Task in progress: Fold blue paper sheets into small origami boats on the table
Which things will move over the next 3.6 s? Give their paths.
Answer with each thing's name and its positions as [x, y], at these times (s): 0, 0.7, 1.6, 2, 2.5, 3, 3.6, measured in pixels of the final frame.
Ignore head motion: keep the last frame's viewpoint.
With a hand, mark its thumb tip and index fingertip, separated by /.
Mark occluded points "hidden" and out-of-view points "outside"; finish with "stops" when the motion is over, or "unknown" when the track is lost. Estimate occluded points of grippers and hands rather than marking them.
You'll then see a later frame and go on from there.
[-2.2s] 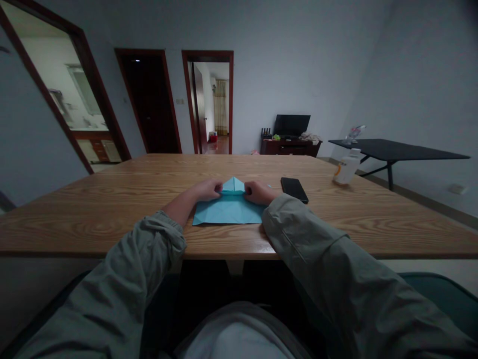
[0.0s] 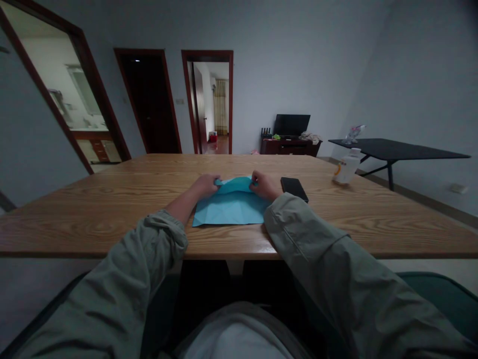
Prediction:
creased blue paper sheet: [235, 185] [229, 161] [232, 160] [239, 174] [239, 186] [237, 188] [240, 198]
left hand: [220, 186]/[221, 186] [207, 156]/[201, 166] [205, 153]/[207, 154] [211, 177]/[210, 179] [214, 177]/[215, 177] [209, 174]/[206, 169] [210, 190]/[209, 180]
right hand: [253, 186]/[252, 183] [257, 169]/[261, 174] [255, 168]/[252, 169] [267, 167]/[266, 166] [258, 171]/[255, 169] [264, 170]/[268, 170] [269, 193]/[268, 191]

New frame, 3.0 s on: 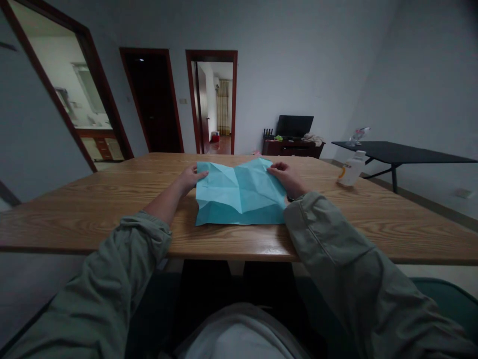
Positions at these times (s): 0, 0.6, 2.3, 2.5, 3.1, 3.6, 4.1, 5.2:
creased blue paper sheet: [239, 187] [242, 198] hidden hidden [238, 199] [234, 198] [237, 197] [238, 195]
left hand: [210, 172]/[208, 168] [211, 188]/[210, 179] unknown
right hand: [267, 169]/[271, 169] [272, 194]/[271, 192] unknown

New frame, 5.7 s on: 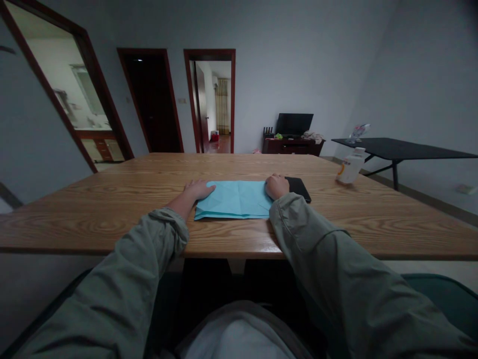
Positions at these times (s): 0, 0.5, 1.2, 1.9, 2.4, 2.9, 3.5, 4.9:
left hand: [215, 186]/[209, 181] [219, 185]/[212, 174] [245, 190]/[236, 184] [231, 189]/[223, 182] [218, 190]/[210, 182] [214, 184]/[206, 174] [264, 218]/[264, 199] [261, 212]/[265, 207]
right hand: [271, 182]/[268, 183] [248, 188]/[255, 185] [247, 189]/[251, 182] [243, 191]/[249, 184] [276, 215]/[269, 207] [291, 223]/[282, 209] [281, 215]/[275, 204] [284, 213]/[279, 214]

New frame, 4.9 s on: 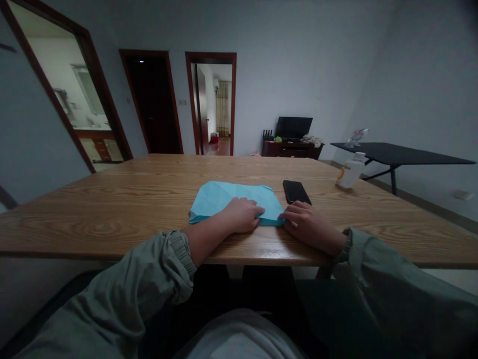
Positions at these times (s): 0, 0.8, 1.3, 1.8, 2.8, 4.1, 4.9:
left hand: [261, 220]/[266, 213] [276, 237]/[280, 231] unknown
right hand: [286, 221]/[280, 222] [246, 185]/[243, 189] [239, 191]/[244, 186] unknown

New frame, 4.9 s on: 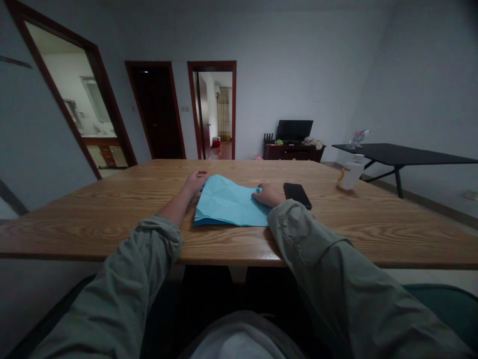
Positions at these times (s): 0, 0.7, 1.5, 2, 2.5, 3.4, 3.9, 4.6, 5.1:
creased blue paper sheet: [238, 202] [239, 203] [237, 202] [233, 189] [231, 181] [231, 182] [229, 182] [239, 191] [235, 179]
left hand: [210, 177]/[208, 174] [212, 180]/[211, 175] [213, 184]/[215, 178] [206, 175]/[209, 166] [201, 171]/[200, 160] unknown
right hand: [254, 194]/[258, 187] [253, 194]/[258, 189] [253, 194]/[258, 189] [264, 174]/[265, 174] [270, 161]/[257, 172] [242, 177]/[243, 173] [245, 181]/[244, 179] [253, 177]/[251, 175] [248, 174]/[247, 175]

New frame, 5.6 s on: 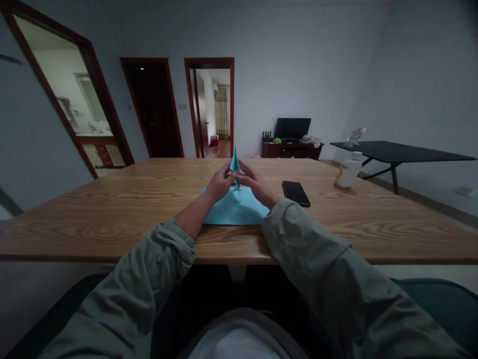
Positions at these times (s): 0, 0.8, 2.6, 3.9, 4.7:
creased blue paper sheet: [235, 168] [237, 176] [231, 196] [237, 200] [237, 197]
left hand: [240, 171]/[240, 162] [217, 165]/[215, 161] [223, 186]/[223, 185] [231, 206]/[240, 203] [234, 203]/[235, 202]
right hand: [239, 176]/[235, 160] [260, 168]/[256, 168] [240, 182]/[236, 182] [247, 208]/[240, 202] [244, 203]/[242, 205]

